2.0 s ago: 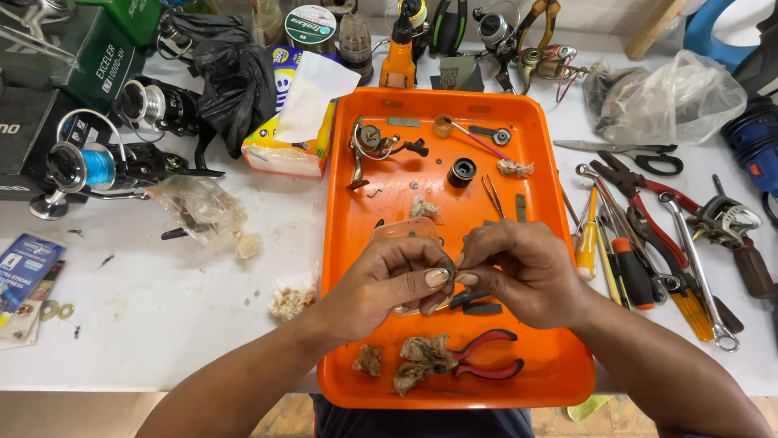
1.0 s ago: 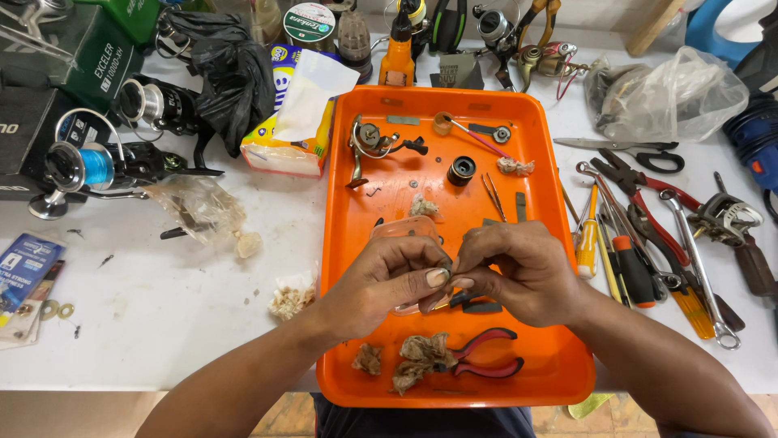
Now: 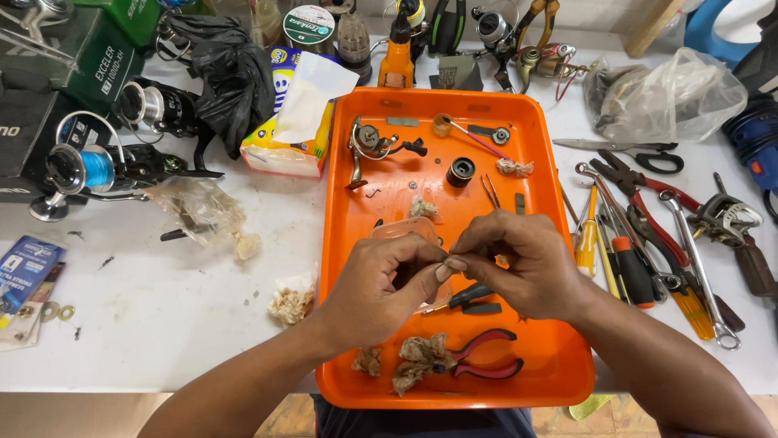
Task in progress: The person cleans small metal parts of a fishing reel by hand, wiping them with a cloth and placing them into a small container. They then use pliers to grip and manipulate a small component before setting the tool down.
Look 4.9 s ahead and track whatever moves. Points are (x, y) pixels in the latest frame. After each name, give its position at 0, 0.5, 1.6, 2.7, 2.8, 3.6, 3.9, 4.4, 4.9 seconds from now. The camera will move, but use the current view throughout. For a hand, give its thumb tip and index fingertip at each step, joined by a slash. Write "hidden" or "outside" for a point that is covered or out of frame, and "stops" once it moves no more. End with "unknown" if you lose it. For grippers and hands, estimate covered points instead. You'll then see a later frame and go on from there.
left hand: (448, 264)/(449, 275) (450, 265)/(456, 276) (442, 259)/(444, 265) (444, 260)/(449, 263) (444, 257)/(445, 258) (443, 252)/(443, 251) (441, 249)/(442, 250) (445, 261)/(451, 265) (445, 263)/(449, 271)
right hand: (453, 258)/(455, 245) (449, 259)/(452, 251) (458, 250)/(462, 244) (457, 254)/(451, 237) (457, 251)/(453, 238) (463, 250)/(460, 244) (467, 243)/(466, 228) (458, 252)/(460, 241) (450, 251)/(454, 242)

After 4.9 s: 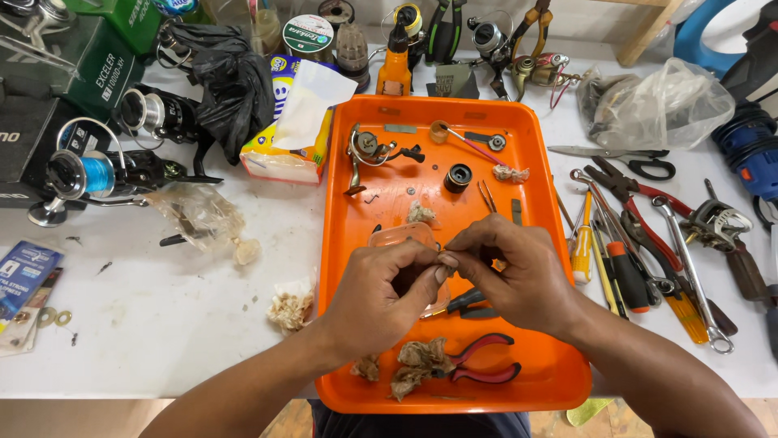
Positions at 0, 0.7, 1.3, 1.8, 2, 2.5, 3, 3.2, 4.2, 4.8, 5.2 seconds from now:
small round metal washer: (441, 259) (439, 258) (444, 257) (456, 275) (444, 258) (446, 286) (445, 261) (443, 260) (439, 253) (442, 256) (443, 261)
small dark piece of sandpaper: hidden hidden hidden hidden (456, 255) (456, 286) (450, 256) hidden hidden hidden hidden
right hand: (447, 256)/(451, 247) (449, 254)/(449, 246) (462, 248)/(465, 238) (452, 241)/(463, 234) (465, 262)/(464, 245) (467, 287)/(456, 291) (464, 261)/(465, 237) (450, 258)/(451, 238) (452, 253)/(451, 241) (451, 262)/(451, 250) (456, 263)/(457, 253)

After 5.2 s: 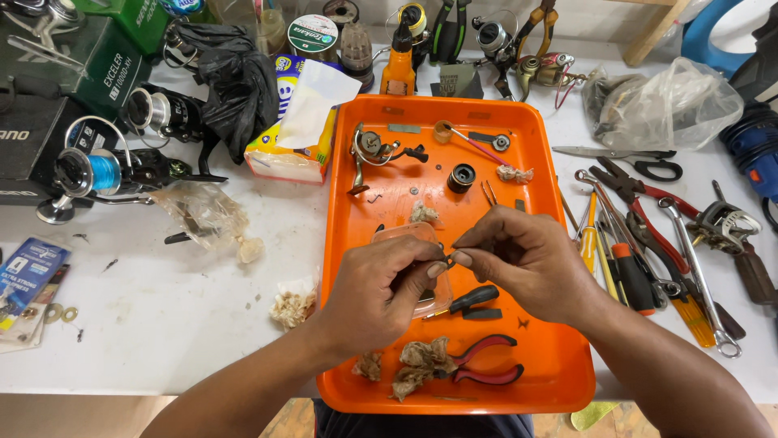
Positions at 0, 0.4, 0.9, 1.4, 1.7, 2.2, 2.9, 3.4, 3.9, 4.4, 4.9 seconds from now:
small round metal washer: (445, 259) (444, 258) (446, 261) (444, 259) (444, 259) (445, 261) (443, 260) (435, 245) (440, 255) (439, 248) (437, 243)
left hand: (442, 258)/(446, 267) (442, 260)/(449, 264) (444, 263)/(451, 269) (443, 263)/(449, 269) (442, 260)/(448, 264) (444, 265)/(450, 267) (444, 266)/(450, 269) (426, 248)/(432, 256) (440, 257)/(440, 264) (436, 253)/(445, 264) (433, 248)/(439, 257)

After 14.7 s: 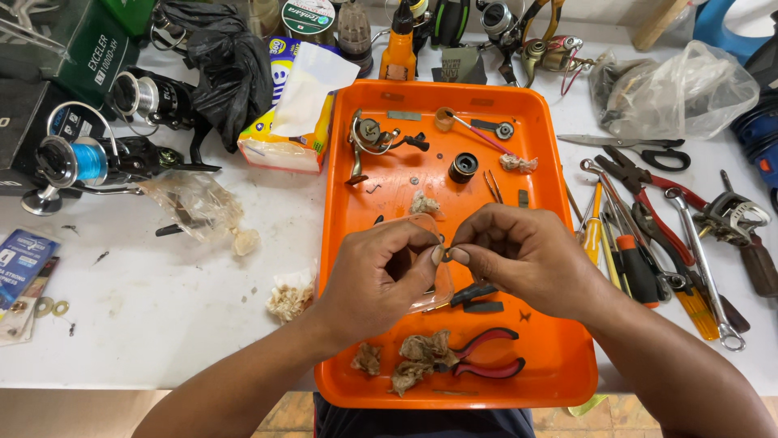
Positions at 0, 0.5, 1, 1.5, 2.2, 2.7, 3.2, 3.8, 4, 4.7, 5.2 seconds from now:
small dark piece of sandpaper: (449, 252) (448, 239) hidden hidden hidden hidden hidden hidden hidden (493, 237) (496, 239)
left hand: (442, 251)/(443, 255) (440, 249)/(448, 249) (439, 251)/(447, 251) (442, 253)/(448, 252) (403, 271)/(399, 272) (417, 264)/(415, 267) (415, 266)/(417, 266) (422, 269)/(438, 241) (425, 272)/(445, 236) (422, 265)/(431, 242) (420, 256)/(418, 244)
right hand: (457, 253)/(457, 246) (457, 245)/(457, 241) (452, 248)/(452, 241) (450, 248)/(453, 243) (451, 252)/(445, 252) (468, 245)/(464, 242) (483, 241)/(479, 236) (452, 256)/(439, 256) (439, 265)/(436, 262) (498, 233)/(501, 233) (499, 229)/(484, 226)

